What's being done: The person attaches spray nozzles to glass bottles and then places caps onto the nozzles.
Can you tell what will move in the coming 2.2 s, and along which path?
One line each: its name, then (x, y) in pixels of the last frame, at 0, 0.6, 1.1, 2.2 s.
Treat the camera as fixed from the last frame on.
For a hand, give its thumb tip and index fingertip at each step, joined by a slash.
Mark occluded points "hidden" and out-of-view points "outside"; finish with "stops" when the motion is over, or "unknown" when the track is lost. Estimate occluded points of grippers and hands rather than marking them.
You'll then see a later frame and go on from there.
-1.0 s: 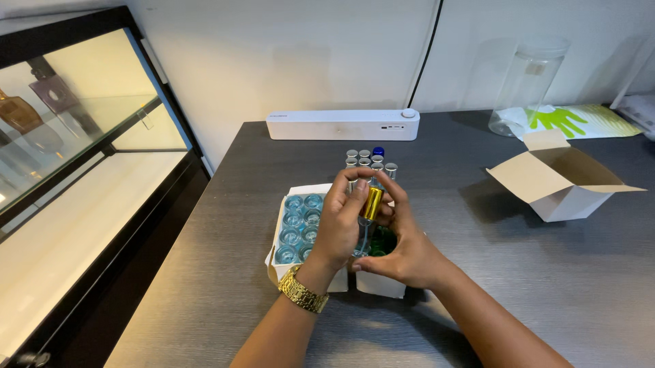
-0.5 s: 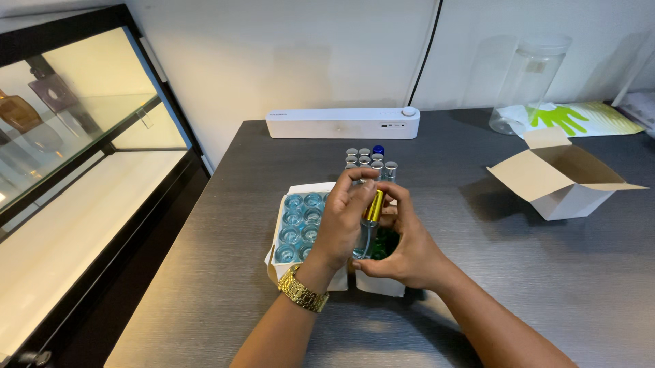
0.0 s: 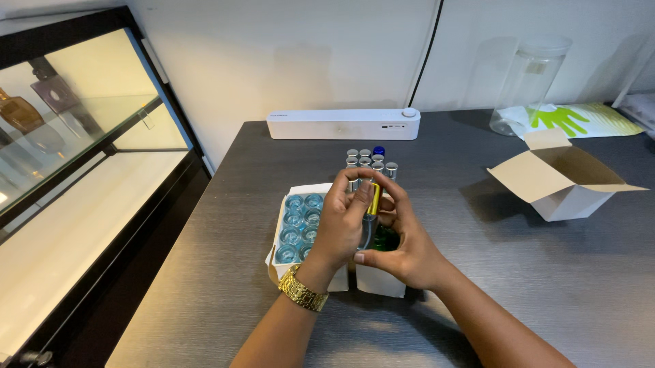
left hand: (368, 183)/(374, 172) (395, 200)/(383, 185) (382, 192)/(379, 188) (358, 177)/(355, 164)
right hand: (356, 255)/(376, 170) (360, 254)/(389, 179) (360, 259)/(381, 175) (365, 228)/(383, 207)

